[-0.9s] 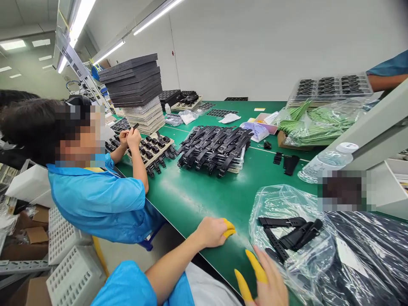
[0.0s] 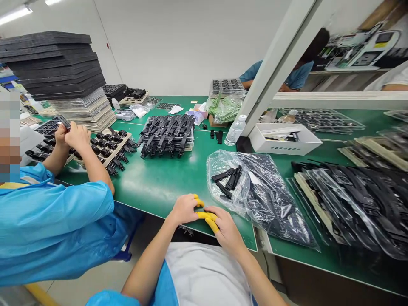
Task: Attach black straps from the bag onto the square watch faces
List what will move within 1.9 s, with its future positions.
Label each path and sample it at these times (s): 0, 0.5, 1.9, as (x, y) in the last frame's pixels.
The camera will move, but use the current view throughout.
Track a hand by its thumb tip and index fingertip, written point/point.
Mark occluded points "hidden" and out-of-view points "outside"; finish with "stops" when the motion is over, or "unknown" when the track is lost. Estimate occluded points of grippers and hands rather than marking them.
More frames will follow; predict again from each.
small black watch face: (200, 210) hidden (182, 200)
left hand: (203, 212)/(202, 207) (198, 202)/(199, 202) (187, 196)/(191, 192)
right hand: (209, 219)/(202, 214) (209, 215)/(203, 210) (198, 153)/(203, 149)

